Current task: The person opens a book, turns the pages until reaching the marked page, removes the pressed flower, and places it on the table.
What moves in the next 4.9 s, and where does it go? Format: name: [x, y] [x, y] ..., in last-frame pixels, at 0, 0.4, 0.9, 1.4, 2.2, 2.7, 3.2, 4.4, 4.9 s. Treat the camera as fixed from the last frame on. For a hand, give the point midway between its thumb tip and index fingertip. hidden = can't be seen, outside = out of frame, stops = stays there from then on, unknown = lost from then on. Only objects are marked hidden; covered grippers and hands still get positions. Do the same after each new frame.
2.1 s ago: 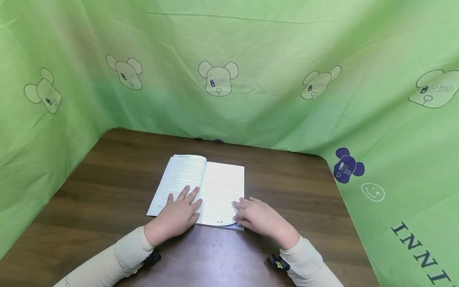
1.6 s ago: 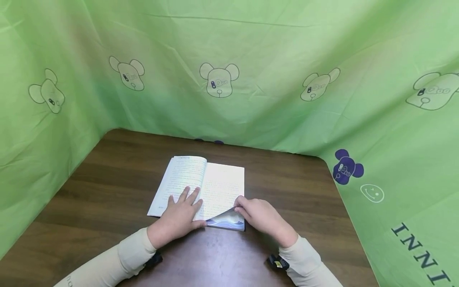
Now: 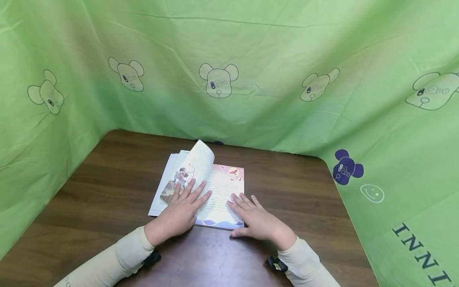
left hand: [214, 202] [213, 207] [213, 207] [213, 208] [215, 210] [214, 194] [211, 193] [212, 205] [215, 210]
right hand: [242, 217] [242, 217] [242, 218] [248, 222] [248, 204] [253, 192] [241, 213] [252, 225] [249, 207]

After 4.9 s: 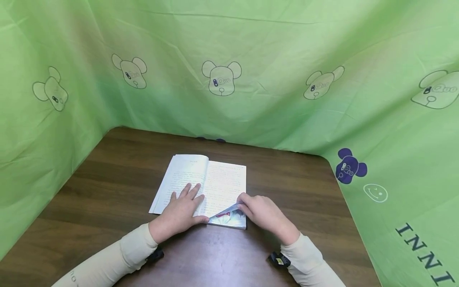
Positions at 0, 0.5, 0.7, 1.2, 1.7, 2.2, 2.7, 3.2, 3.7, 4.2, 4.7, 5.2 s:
left hand: [217, 208] [217, 202] [216, 194] [212, 191] [215, 199] [213, 204] [214, 203] [216, 207] [215, 205] [213, 192] [211, 194] [211, 203]
right hand: [251, 205] [254, 192] [258, 188] [247, 207] [245, 215] [246, 216] [252, 222] [252, 207] [252, 198] [251, 200] [244, 216] [246, 217]

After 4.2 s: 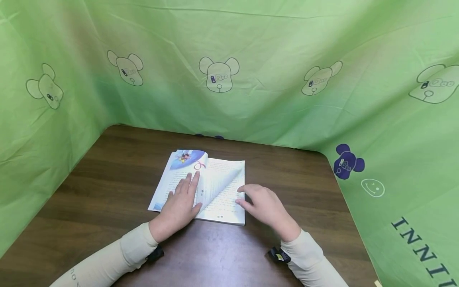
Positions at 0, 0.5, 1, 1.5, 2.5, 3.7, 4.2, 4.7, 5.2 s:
left hand: [212, 189] [210, 192] [209, 200] [213, 202] [215, 202] [212, 193] [211, 200] [213, 201] [216, 207]
right hand: [250, 197] [243, 212] [245, 214] [253, 216] [250, 191] [245, 212] [245, 213] [254, 217] [251, 202]

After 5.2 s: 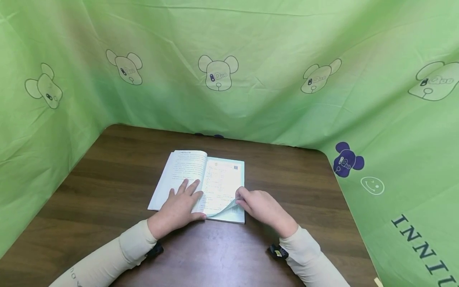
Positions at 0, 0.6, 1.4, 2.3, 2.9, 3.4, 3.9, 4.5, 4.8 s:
left hand: [216, 205] [215, 203] [213, 186] [211, 199] [217, 204] [217, 206] [215, 188] [213, 192] [213, 197]
right hand: [250, 200] [250, 194] [243, 208] [248, 215] [250, 203] [249, 193] [249, 194] [248, 213] [247, 213]

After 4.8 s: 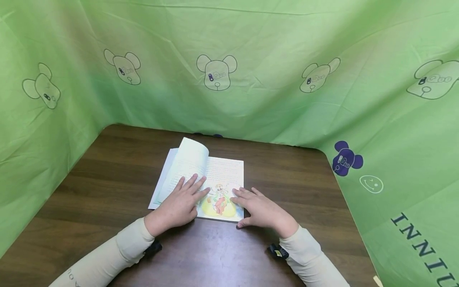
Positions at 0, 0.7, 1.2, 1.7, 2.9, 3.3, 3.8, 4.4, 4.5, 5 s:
left hand: [212, 197] [208, 200] [214, 202] [215, 207] [210, 185] [211, 190] [213, 201] [212, 200] [212, 201] [215, 206]
right hand: [247, 213] [253, 215] [251, 202] [250, 196] [247, 203] [246, 210] [245, 212] [256, 217] [254, 215] [248, 200]

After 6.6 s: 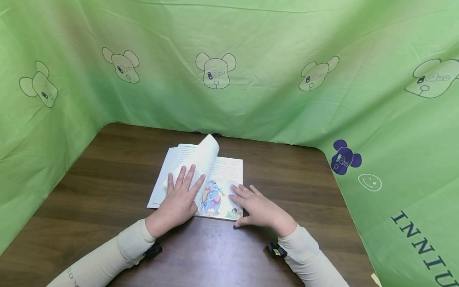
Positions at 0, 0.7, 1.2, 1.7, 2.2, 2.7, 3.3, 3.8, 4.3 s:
left hand: [210, 189] [210, 196] [214, 198] [216, 204] [215, 194] [208, 183] [211, 192] [211, 195] [214, 199]
right hand: [245, 210] [247, 211] [251, 207] [248, 196] [252, 186] [245, 194] [244, 208] [244, 209] [250, 206]

